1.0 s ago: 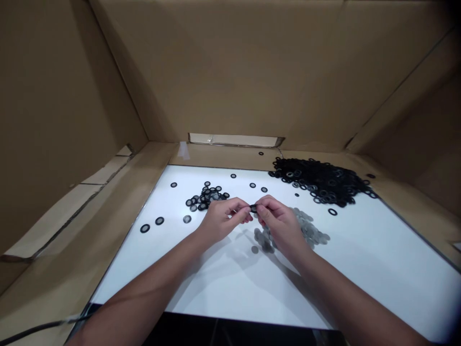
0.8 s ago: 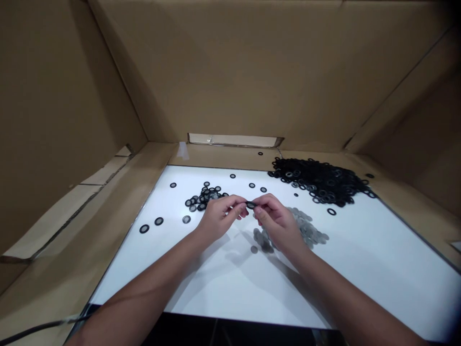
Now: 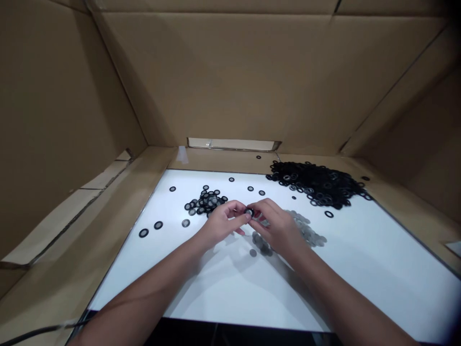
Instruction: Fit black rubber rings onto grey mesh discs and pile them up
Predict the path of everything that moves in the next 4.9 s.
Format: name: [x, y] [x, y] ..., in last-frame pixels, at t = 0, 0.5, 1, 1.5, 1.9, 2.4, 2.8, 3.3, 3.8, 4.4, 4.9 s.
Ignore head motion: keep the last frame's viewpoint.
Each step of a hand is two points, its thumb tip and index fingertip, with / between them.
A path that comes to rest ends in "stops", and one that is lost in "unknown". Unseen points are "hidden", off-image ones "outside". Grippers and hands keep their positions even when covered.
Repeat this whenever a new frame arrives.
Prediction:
black rubber ring: hidden hidden hidden hidden hidden hidden hidden [307, 191] [252, 208] [244, 211] [243, 213]
grey mesh disc: [253, 253] [253, 253] [253, 253] [253, 253] [253, 253] [253, 253] [253, 253] [253, 253] [253, 253] [253, 256] [248, 229]
left hand: [254, 215]/[249, 217] [250, 213]/[248, 216] [252, 213]/[251, 217] [251, 212]/[250, 216] [250, 211]/[246, 215] [216, 196]/[216, 196] [224, 199]/[227, 201] [229, 204]/[232, 207] [251, 221]/[253, 206] [247, 216]/[251, 214] [249, 216]/[245, 211]
right hand: [251, 217]/[249, 211] [248, 219]/[246, 210] [244, 219]/[247, 211] [244, 220]/[243, 209] [246, 217]/[253, 201] [285, 192]/[283, 192] [300, 196]/[300, 192] [310, 192]/[306, 193] [259, 208]/[255, 212] [259, 299]/[251, 263] [274, 308]/[265, 307]

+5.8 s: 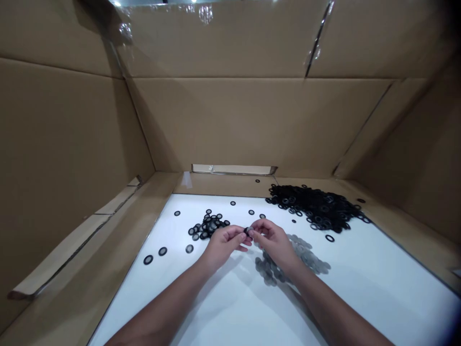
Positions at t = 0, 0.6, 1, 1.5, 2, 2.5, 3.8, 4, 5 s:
black rubber ring: [248, 232] [249, 232] [248, 234] [245, 236] [247, 237] [248, 237] [250, 241] [251, 241] [250, 244]
grey mesh disc: [249, 232] [249, 232] [248, 233] [245, 236] [247, 236] [248, 236] [251, 241] [251, 241] [251, 244]
left hand: [249, 233]/[251, 236] [246, 234]/[247, 235] [246, 236]/[244, 238] [246, 238]/[243, 238] [249, 236]/[243, 237] [249, 235]/[244, 237] [252, 241]/[248, 246] [251, 239]/[247, 244] [251, 246]/[245, 250]
right hand: [249, 230]/[252, 231] [249, 233]/[251, 237] [248, 236]/[251, 241] [249, 235]/[250, 243] [252, 232]/[255, 245] [254, 233]/[256, 245] [254, 238]/[259, 254] stops

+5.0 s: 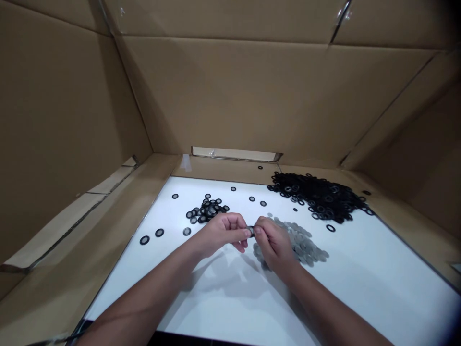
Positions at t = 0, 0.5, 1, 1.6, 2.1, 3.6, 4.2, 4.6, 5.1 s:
left hand: [253, 232]/[245, 236] [251, 226]/[248, 229] [252, 229]/[249, 232] [252, 230]/[247, 234] [251, 224]/[250, 227] [252, 226]/[250, 228] [253, 227]/[245, 234] [255, 230]/[243, 235] [255, 240]/[244, 241]

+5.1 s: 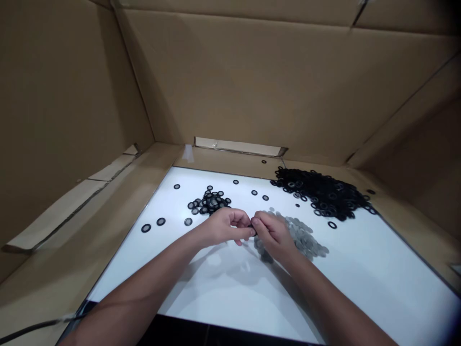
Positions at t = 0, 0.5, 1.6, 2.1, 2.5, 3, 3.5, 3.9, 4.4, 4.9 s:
black rubber ring: [253, 227] [254, 223] [257, 220] [253, 222] [257, 218] [257, 218] [257, 220] [253, 219] [252, 215] [251, 215]
grey mesh disc: [253, 227] [254, 223] [257, 220] [253, 222] [257, 218] [257, 218] [257, 220] [253, 219] [252, 215] [251, 215]
left hand: [258, 233]/[246, 233] [258, 224]/[254, 228] [256, 221]/[253, 224] [250, 224]/[243, 225] [254, 219]/[250, 222] [255, 221]/[249, 223] [255, 221]/[249, 224] [251, 215]/[247, 224] stops
right hand: [254, 220]/[258, 234] [256, 217]/[261, 234] [262, 215]/[262, 228] [258, 220]/[258, 231] [261, 219]/[260, 227] [258, 220]/[260, 225] [259, 222]/[260, 225] [253, 218]/[260, 225] [257, 212]/[255, 217] [256, 212]/[260, 224]

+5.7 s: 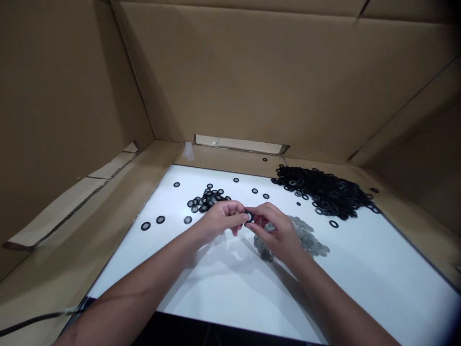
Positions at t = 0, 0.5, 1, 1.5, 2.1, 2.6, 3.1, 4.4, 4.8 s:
black rubber ring: [249, 217] [250, 217] [248, 216] [244, 216] [251, 213] [248, 218] [250, 219] [245, 214] [233, 201]
grey mesh disc: [249, 217] [250, 217] [248, 216] [244, 216] [251, 213] [248, 218] [250, 219] [245, 214] [233, 201]
left hand: [251, 216]/[243, 222] [250, 215]/[246, 220] [247, 217]/[244, 218] [243, 220]/[241, 219] [250, 214]/[247, 215] [250, 217]/[247, 220] [252, 219]/[248, 224] [248, 215]/[242, 220] [234, 202]/[230, 204]
right hand: [250, 224]/[245, 212] [251, 224]/[246, 210] [251, 221]/[248, 214] [250, 218]/[253, 226] [255, 213]/[258, 222] [249, 224]/[244, 210] [246, 224]/[247, 218] [242, 221]/[242, 211] [271, 199]/[274, 189]

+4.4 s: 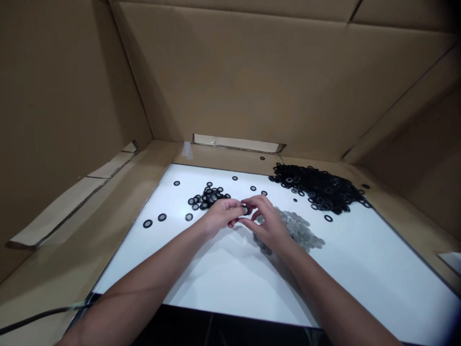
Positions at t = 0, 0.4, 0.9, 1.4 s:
black rubber ring: [246, 210] [234, 198] hidden hidden
grey mesh disc: [246, 210] [234, 198] hidden hidden
black rubber ring: hidden hidden [305, 194] [259, 204]
left hand: [249, 210]/[243, 215] [235, 198]/[230, 200] [220, 192]/[223, 189] [254, 222]/[257, 206]
right hand: [243, 216]/[243, 206] [270, 194]/[272, 185] [304, 196]/[304, 195] [268, 200]/[264, 203]

